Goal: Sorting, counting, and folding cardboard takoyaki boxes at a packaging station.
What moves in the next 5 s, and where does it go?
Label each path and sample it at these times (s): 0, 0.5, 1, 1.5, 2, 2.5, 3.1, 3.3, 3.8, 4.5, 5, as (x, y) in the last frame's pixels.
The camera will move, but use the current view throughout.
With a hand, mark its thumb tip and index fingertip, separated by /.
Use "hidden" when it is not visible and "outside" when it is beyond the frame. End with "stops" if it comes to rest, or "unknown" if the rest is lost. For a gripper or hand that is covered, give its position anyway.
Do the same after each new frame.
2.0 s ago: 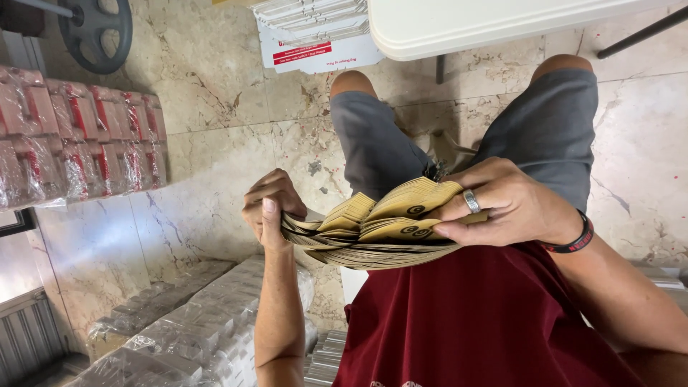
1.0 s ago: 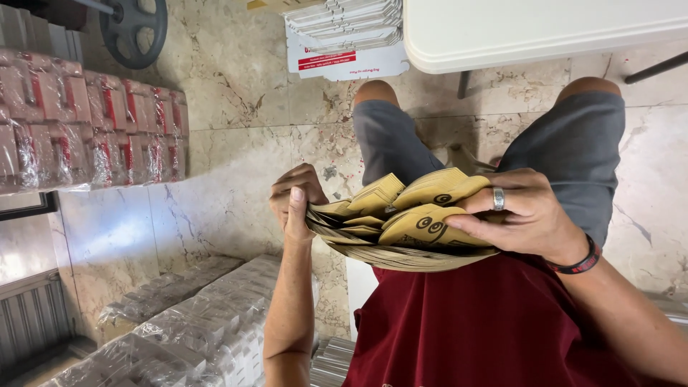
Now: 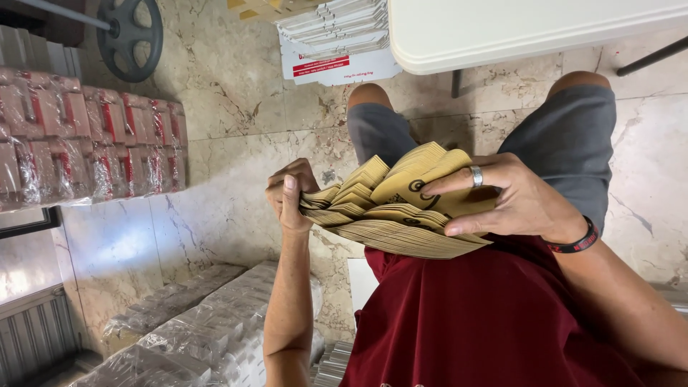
right hand: (447, 237)/(427, 192) (445, 214)/(426, 182) (441, 252)/(420, 194) (434, 226)/(421, 183) (439, 209)/(413, 187) (443, 189)/(410, 191) (433, 238)/(411, 191) (433, 231)/(415, 189) (430, 255)/(405, 192) (430, 235)/(408, 191) (432, 251)/(403, 200)

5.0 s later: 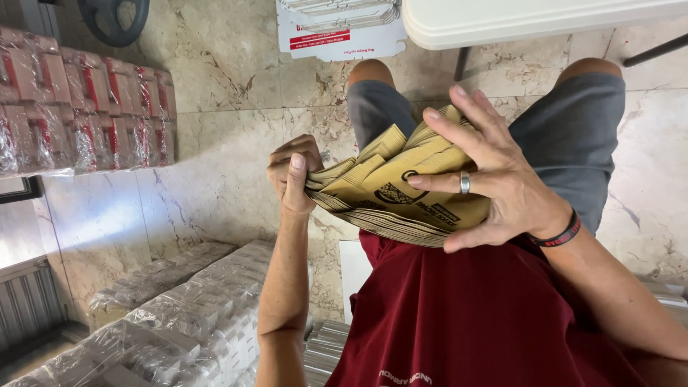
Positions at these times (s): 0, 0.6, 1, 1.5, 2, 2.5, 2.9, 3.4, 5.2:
left hand: (301, 153)/(309, 181) (302, 154)/(310, 182) (302, 154)/(310, 182) (302, 153)/(312, 181) (306, 156)/(319, 182) (307, 153)/(315, 180) (307, 154)/(316, 181) (305, 155)/(314, 181) (361, 136)/(367, 111)
right hand: (439, 238)/(412, 184) (421, 184)/(412, 182) (428, 236)/(412, 181) (427, 204)/(418, 183) (458, 241)/(413, 194) (425, 227)/(411, 186) (428, 223)/(403, 189) (417, 233)/(404, 187) (430, 220)/(429, 218)

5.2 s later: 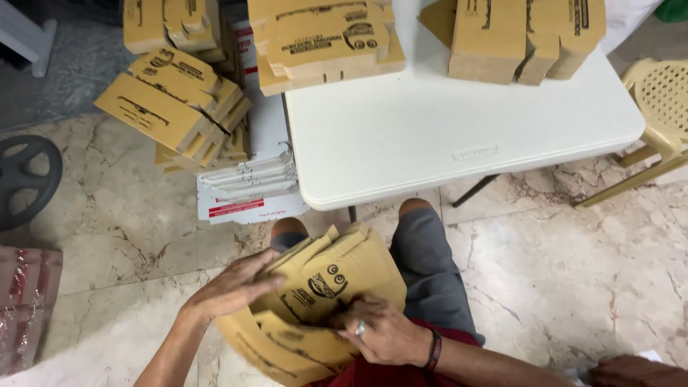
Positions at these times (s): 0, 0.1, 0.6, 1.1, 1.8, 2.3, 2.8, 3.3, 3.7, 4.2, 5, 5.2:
thick stack of flat brown takoyaki boxes: (314, 301) (315, 297) (326, 295) (327, 293) (290, 304) (378, 60) (386, 91) (387, 90) (362, 142) stops
thin bunch of flat brown takoyaki boxes: (292, 349) (321, 366) outside outside outside outside outside outside outside outside hidden hidden
left hand: (281, 274)/(284, 256) (285, 279)/(281, 248) (297, 295)/(291, 267) (291, 319)/(281, 288) (239, 317)/(232, 279) (324, 135)/(303, 109) (328, 150)/(277, 104) (329, 155)/(293, 122) (323, 176)/(309, 165) (468, 7)/outside (473, 34)/(473, 22) (472, 35)/(472, 21)
right hand: (344, 330)/(344, 330) (363, 338)/(346, 340) outside (495, 206)/(525, 180) (363, 311)/(353, 265) (458, 48)/outside (464, 92)/(500, 1) (468, 109)/(467, 109) (429, 139)/(444, 138) outside/(621, 2) (578, 9)/outside outside

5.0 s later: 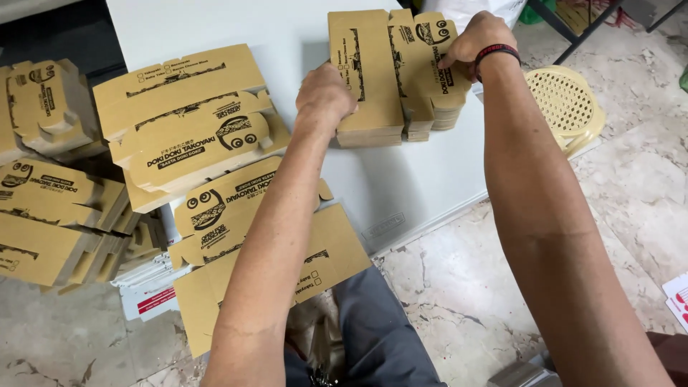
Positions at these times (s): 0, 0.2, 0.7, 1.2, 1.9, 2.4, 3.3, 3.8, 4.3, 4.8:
batch of flat brown takoyaki boxes: (396, 70) (397, 67) (456, 35) (457, 279) outside outside outside outside outside outside
left hand: (348, 111)/(345, 98) (347, 111)/(344, 97) (338, 33)/(320, 28) (335, 376)/(347, 362) outside outside outside outside outside outside
right hand: (439, 66)/(467, 52) (439, 57)/(459, 52) (514, 19)/(537, 11) (576, 320)/(557, 235) outside outside outside outside outside outside

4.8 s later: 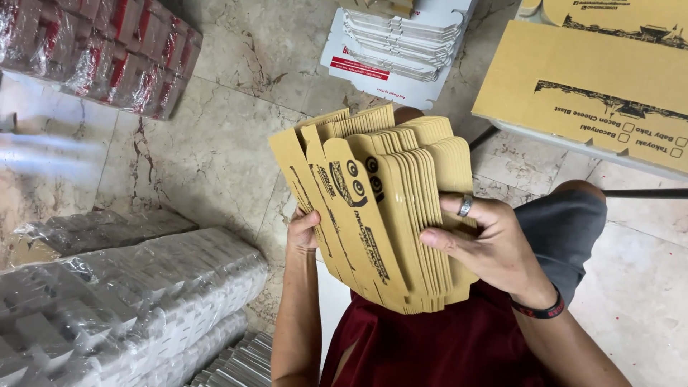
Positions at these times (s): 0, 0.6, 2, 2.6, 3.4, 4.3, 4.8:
batch of flat brown takoyaki boxes: (376, 210) (379, 209) (423, 201) (448, 200) (426, 199) (626, 109) (640, 75)
left hand: (323, 214)/(321, 183) (323, 216)/(326, 186) (349, 210)/(349, 178) (366, 203)/(374, 177) (352, 208)/(352, 182) (482, 186)/(513, 225) (649, 205)/(605, 217)
right hand: (420, 237)/(413, 206) (434, 224)/(440, 162) (468, 252)/(491, 180) (499, 256)/(530, 183) (487, 231)/(498, 198) outside outside

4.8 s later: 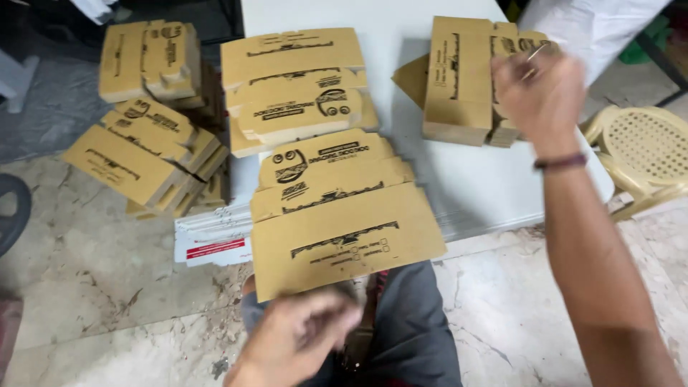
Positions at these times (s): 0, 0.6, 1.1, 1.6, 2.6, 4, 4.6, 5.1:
batch of flat brown takoyaki boxes: (489, 75) (494, 76) (504, 60) (526, 84) outside (239, 376) (322, 208) (340, 218)
left hand: (360, 307)/(347, 328) (435, 107)/(443, 99) (442, 104)/(435, 87) (444, 124)/(430, 115) outside outside/(221, 370) outside outside
right hand: (501, 65)/(512, 87) (526, 75)/(567, 64) (549, 28)/(552, 37) (545, 113)/(551, 161) outside outside/(262, 377) (305, 169)/(325, 154) (322, 163)/(312, 129)

